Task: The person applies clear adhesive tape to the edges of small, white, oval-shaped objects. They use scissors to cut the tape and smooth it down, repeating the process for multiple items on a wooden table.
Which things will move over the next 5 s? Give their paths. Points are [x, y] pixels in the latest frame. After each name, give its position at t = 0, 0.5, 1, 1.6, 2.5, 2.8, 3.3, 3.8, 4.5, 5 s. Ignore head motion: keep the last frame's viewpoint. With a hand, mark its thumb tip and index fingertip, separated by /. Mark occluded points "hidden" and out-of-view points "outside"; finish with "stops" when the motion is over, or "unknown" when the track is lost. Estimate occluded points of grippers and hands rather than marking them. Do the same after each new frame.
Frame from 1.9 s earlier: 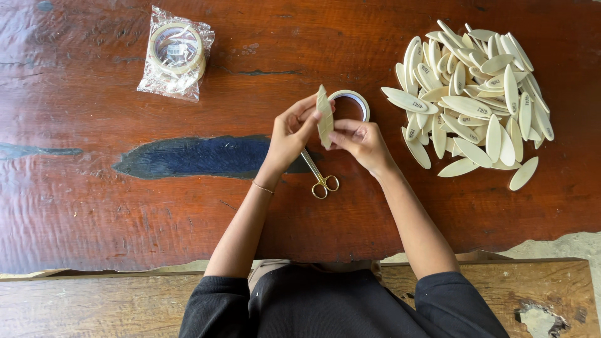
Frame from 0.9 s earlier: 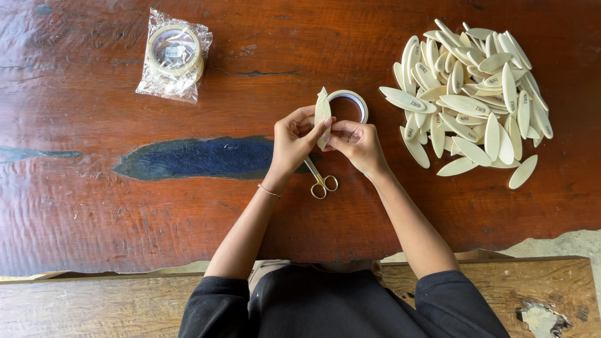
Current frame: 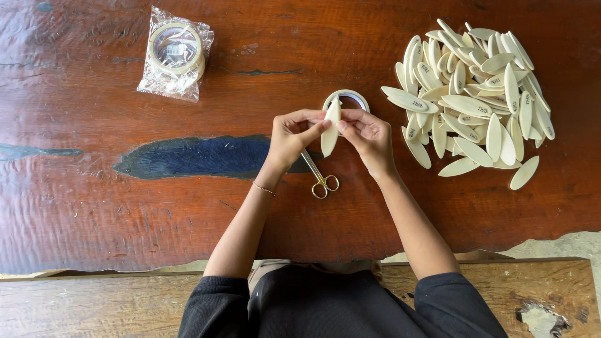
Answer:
cream oval surfboard-shaped piece: [331, 128] [334, 128] [330, 120] [337, 134] [324, 129] [309, 100] [299, 96] [287, 89] [291, 96] [305, 115]
gold-handled metal scissors: [316, 171] [316, 171] [316, 171] [316, 171] [316, 171] [316, 171] [319, 174] [322, 173] [351, 170] [333, 130]
left hand: [329, 121]/[326, 110] [335, 124]/[332, 115] [327, 117]/[324, 110] [339, 132]/[338, 121] [330, 133]/[329, 123] [310, 106]/[308, 100] [300, 99]/[299, 95] [301, 100]/[287, 87] [290, 94]/[292, 89] [304, 99]/[305, 96]
right hand: [339, 121]/[335, 114] [338, 120]/[337, 110] [333, 124]/[339, 110] [340, 121]/[340, 112] [351, 117]/[348, 119] [329, 154]/[333, 151] [338, 196]/[335, 182] [341, 202]/[343, 189] [376, 208]/[366, 197] [331, 170]/[337, 156]

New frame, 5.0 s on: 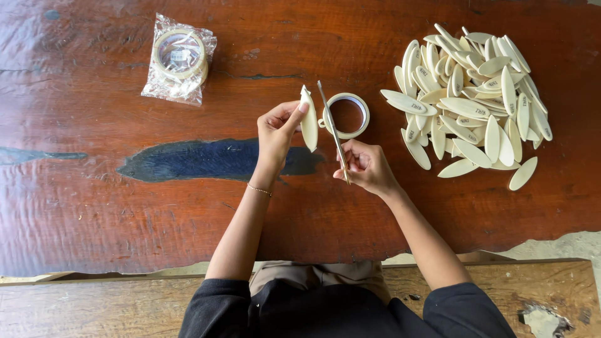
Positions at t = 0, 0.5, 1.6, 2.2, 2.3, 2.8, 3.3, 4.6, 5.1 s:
cream oval surfboard-shaped piece: [308, 119] [312, 124] [308, 124] [312, 125] [321, 128] [324, 141] [325, 140] [287, 98] [287, 97]
gold-handled metal scissors: [335, 134] [330, 139] [341, 128] [342, 129] [367, 117] [361, 115] [370, 115] [338, 144] [337, 143]
left hand: [307, 103]/[308, 101] [311, 108]/[311, 106] [308, 109]/[307, 106] [319, 117]/[316, 111] [330, 130]/[327, 121] [336, 149]/[336, 126] [336, 149]/[334, 120] [308, 107]/[305, 110] [308, 108]/[305, 110]
right hand: [334, 173]/[338, 160] [330, 178]/[334, 169] [339, 165]/[343, 167] [336, 169]/[340, 166] [344, 156]/[348, 153] [347, 149]/[350, 144] [348, 151]/[352, 146] [342, 182]/[349, 174] [340, 182]/[349, 178]

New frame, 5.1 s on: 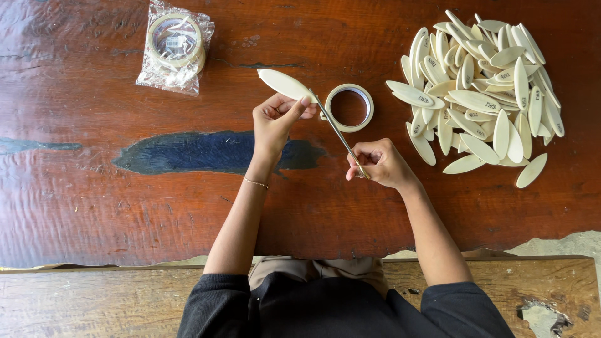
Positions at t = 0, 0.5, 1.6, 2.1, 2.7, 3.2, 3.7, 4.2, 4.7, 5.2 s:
cream oval surfboard-shaped piece: [287, 86] [290, 90] [343, 136] [319, 112] [313, 110] [311, 108] [320, 112] [332, 126] [328, 120] [297, 106]
gold-handled metal scissors: [339, 135] [359, 114] [362, 110] [351, 117] [345, 128] [346, 129] [373, 108] [376, 104] [368, 109] [341, 134]
left hand: [309, 98]/[306, 100] [312, 101]/[309, 102] [348, 158]/[348, 150] [326, 107]/[325, 102] [317, 102]/[318, 98] [315, 101]/[317, 96] [323, 112]/[324, 103] [343, 137]/[342, 120] [347, 136]/[345, 127] [318, 104]/[317, 101]
right hand: [341, 176]/[351, 172] [342, 156]/[349, 157] [349, 139]/[347, 133] [343, 153]/[349, 149] [342, 166]/[352, 161] [341, 169]/[352, 165] [351, 145]/[357, 146] [357, 136]/[358, 134] [355, 135]/[354, 136] [332, 170]/[342, 164]

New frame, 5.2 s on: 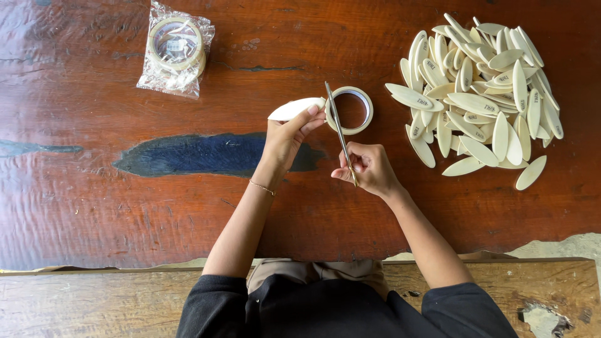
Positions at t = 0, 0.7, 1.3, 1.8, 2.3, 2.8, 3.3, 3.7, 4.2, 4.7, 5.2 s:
cream oval surfboard-shaped piece: [297, 109] [290, 99] [290, 90] [293, 95] [326, 124] [327, 125] [316, 108] [295, 94] stops
gold-handled metal scissors: [341, 136] [339, 139] [340, 141] [352, 123] [373, 115] [373, 112] [363, 117] [341, 139] stops
left hand: [318, 106]/[317, 103] [312, 103]/[311, 98] [311, 101]/[304, 88] [314, 103]/[309, 91] [348, 134]/[342, 128] [347, 137]/[343, 128] [337, 126]/[334, 116] [313, 103]/[308, 88] [317, 104]/[310, 93] stops
right hand: [332, 172]/[342, 166] [331, 175]/[346, 172] [334, 178]/[350, 177] [337, 161]/[350, 168] [351, 144]/[354, 130] [355, 140]/[354, 140] [350, 146]/[352, 147] [335, 172]/[346, 169] [336, 175]/[347, 171] stops

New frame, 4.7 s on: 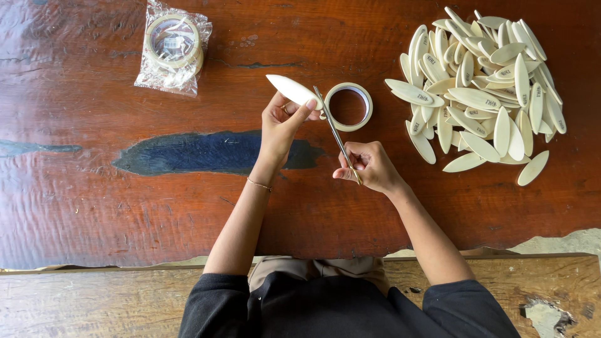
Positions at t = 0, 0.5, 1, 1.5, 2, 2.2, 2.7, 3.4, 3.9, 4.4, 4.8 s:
cream oval surfboard-shaped piece: [294, 92] [293, 93] [305, 106] [323, 113] [311, 110] [301, 107] [324, 117] [342, 141] [351, 124] [350, 123] [345, 121]
gold-handled metal scissors: [338, 137] [339, 137] [349, 131] [347, 131] [345, 130] [343, 131] [373, 113] [393, 105] [413, 101] stops
left hand: [314, 101]/[307, 91] [314, 101]/[306, 92] [315, 104]/[312, 102] [329, 114]/[329, 111] [320, 109]/[319, 107] [316, 106]/[315, 105] [336, 120]/[333, 121] [346, 137]/[358, 134] [339, 124]/[343, 112] [338, 122]/[342, 111] [335, 120]/[338, 110]
right hand: [333, 173]/[345, 169] [332, 172]/[348, 172] [333, 167]/[341, 162] [332, 166]/[340, 161] [333, 165]/[349, 163] [334, 164]/[351, 165] [351, 142]/[355, 117] [369, 126]/[365, 121] [383, 120]/[378, 123] [387, 122]/[378, 126] [374, 125]/[377, 118]

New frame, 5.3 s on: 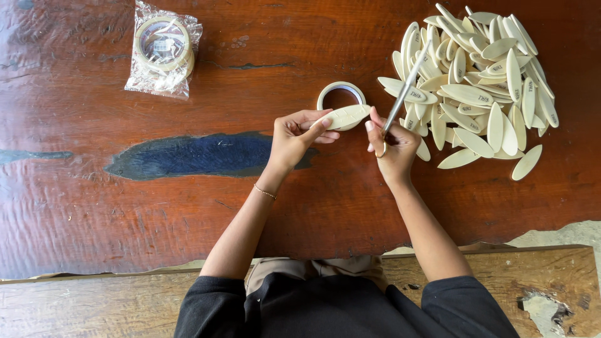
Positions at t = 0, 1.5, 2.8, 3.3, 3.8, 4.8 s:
cream oval surfboard-shaped piece: [341, 118] [345, 120] [343, 119] [339, 119] [319, 123] [322, 125]
gold-handled metal scissors: [400, 100] [412, 92] [411, 91] [387, 97] [374, 107] [376, 109]
left hand: [331, 121]/[333, 111] [336, 125]/[335, 115] [333, 124]/[332, 115] [328, 116]/[326, 102] [348, 133]/[330, 101] [302, 106]/[339, 116]
right hand: [366, 124]/[371, 114] [380, 114]/[380, 108] [382, 111]/[377, 109] [366, 121]/[365, 123] [342, 132]/[345, 136] [343, 136]/[347, 140]

